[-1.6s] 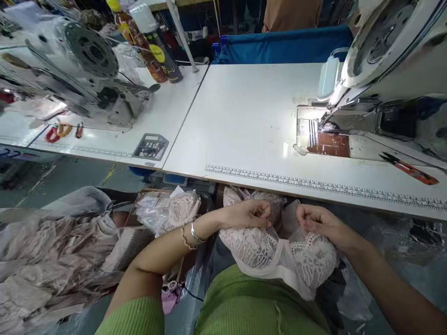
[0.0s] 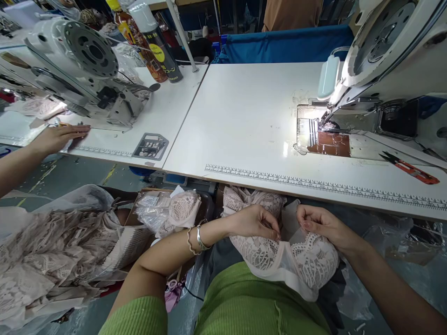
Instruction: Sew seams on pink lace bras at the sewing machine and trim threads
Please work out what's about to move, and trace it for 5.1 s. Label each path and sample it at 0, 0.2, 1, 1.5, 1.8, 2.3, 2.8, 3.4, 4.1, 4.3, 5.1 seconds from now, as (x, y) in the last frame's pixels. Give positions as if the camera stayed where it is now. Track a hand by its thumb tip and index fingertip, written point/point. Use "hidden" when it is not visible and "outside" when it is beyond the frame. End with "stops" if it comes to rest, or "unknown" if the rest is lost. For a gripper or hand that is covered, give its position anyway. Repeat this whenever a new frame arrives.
pink lace bra: (284, 258) (284, 257) (286, 255) (289, 256) (289, 216) (288, 166) (318, 175) (322, 169) (318, 172) stops
left hand: (280, 239)/(282, 242) (279, 234)/(280, 241) (270, 232)/(262, 229) (287, 204)/(278, 207) (298, 271)/(301, 273) (278, 109)/(272, 111) (314, 170)/(323, 162) (318, 153)/(314, 141) (321, 158)/(320, 140) (321, 157)/(322, 135) (321, 154)/(319, 137)
right hand: (300, 220)/(306, 229) (301, 220)/(307, 228) (305, 221)/(309, 228) (304, 261)/(322, 265) unknown

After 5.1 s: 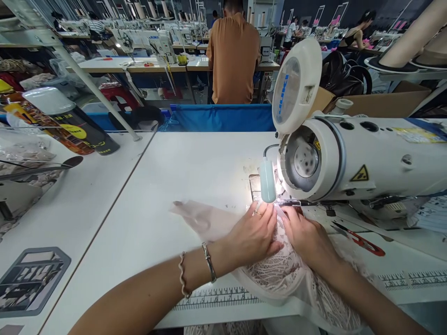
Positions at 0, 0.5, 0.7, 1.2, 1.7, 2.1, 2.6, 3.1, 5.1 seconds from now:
pink lace bra: (286, 264) (286, 254) (284, 246) (282, 255) (286, 247) (284, 243) (284, 238) (286, 236) (281, 224)
left hand: (285, 244)/(278, 216) (270, 229)/(275, 229) (268, 221)/(265, 227) (279, 241)/(276, 235) (283, 241)/(267, 238) (282, 241)/(271, 226) (283, 242)/(270, 219) (284, 242)/(271, 220) (270, 220)/(269, 214)
right hand: (287, 216)/(281, 213) (287, 218)/(276, 211) (283, 211)/(277, 214) (298, 241)/(299, 253) (293, 221)/(278, 208) (293, 217)/(278, 209) (294, 217)/(277, 210) unknown

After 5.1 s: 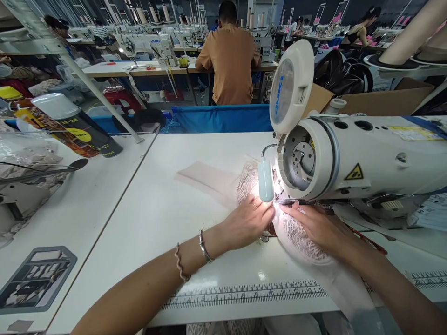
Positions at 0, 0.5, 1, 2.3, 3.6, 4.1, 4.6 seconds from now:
pink lace bra: (281, 223) (277, 223) (277, 223) (278, 226) (273, 239) (266, 229) (250, 198)
left hand: (269, 219)/(269, 214) (265, 207)/(262, 218) unknown

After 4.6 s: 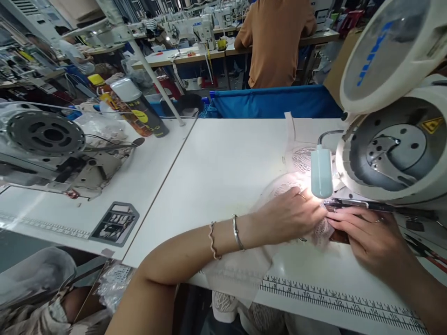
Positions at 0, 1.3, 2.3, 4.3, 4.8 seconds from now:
pink lace bra: (290, 191) (302, 233) (291, 185) (280, 173) (273, 170)
orange thread snips: (430, 261) (430, 261) (430, 261) (423, 250) (410, 237)
left hand: (309, 211)/(303, 219) (309, 213)/(307, 220) (304, 205)/(302, 214) (304, 199)/(313, 205) (306, 198)/(304, 203)
right hand: (341, 222)/(325, 223) (350, 222)/(324, 221) (349, 222)/(324, 223) (422, 254)/(413, 245) (427, 247)/(407, 237)

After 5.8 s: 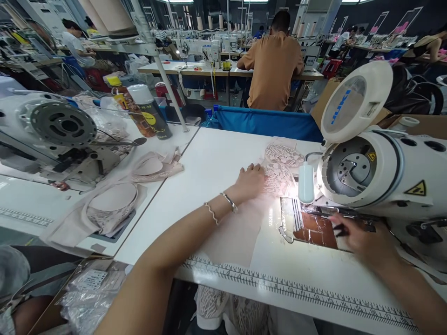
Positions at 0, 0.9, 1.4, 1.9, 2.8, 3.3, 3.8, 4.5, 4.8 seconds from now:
pink lace bra: (269, 179) outside outside outside outside outside outside outside outside
orange thread snips: (341, 229) outside outside outside outside outside outside hidden outside
left hand: (263, 178)/(265, 175) outside outside outside outside outside outside outside outside
right hand: (339, 218)/(330, 225) outside outside outside outside outside outside outside outside

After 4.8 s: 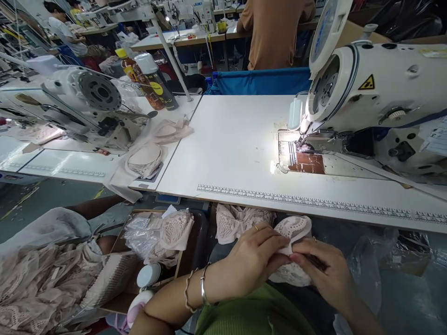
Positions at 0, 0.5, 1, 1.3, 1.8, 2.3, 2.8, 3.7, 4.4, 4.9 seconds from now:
pink lace bra: (292, 249) (277, 248) (277, 237) (276, 234) (280, 253) (284, 258) (284, 257) stops
orange thread snips: (316, 262) (303, 261) (335, 255) (331, 247) (340, 252) (315, 257) (322, 248) hidden hidden hidden
left hand: (292, 259)/(294, 246) (272, 238)/(269, 237) (250, 225)/(247, 225) (248, 222)/(247, 223) (260, 254)/(260, 237) (282, 245)/(274, 250) (282, 242)/(271, 249) (294, 234)/(287, 243) (291, 238)/(290, 242) (291, 232)/(286, 241)
right hand: (290, 251)/(290, 261) (293, 245)/(287, 255) (313, 243)/(312, 248) (310, 233)/(306, 230) (308, 249)/(316, 263) (290, 255)/(296, 255) (300, 237)/(306, 252) (302, 234)/(294, 245) (290, 228)/(291, 240) (311, 230)/(301, 242)

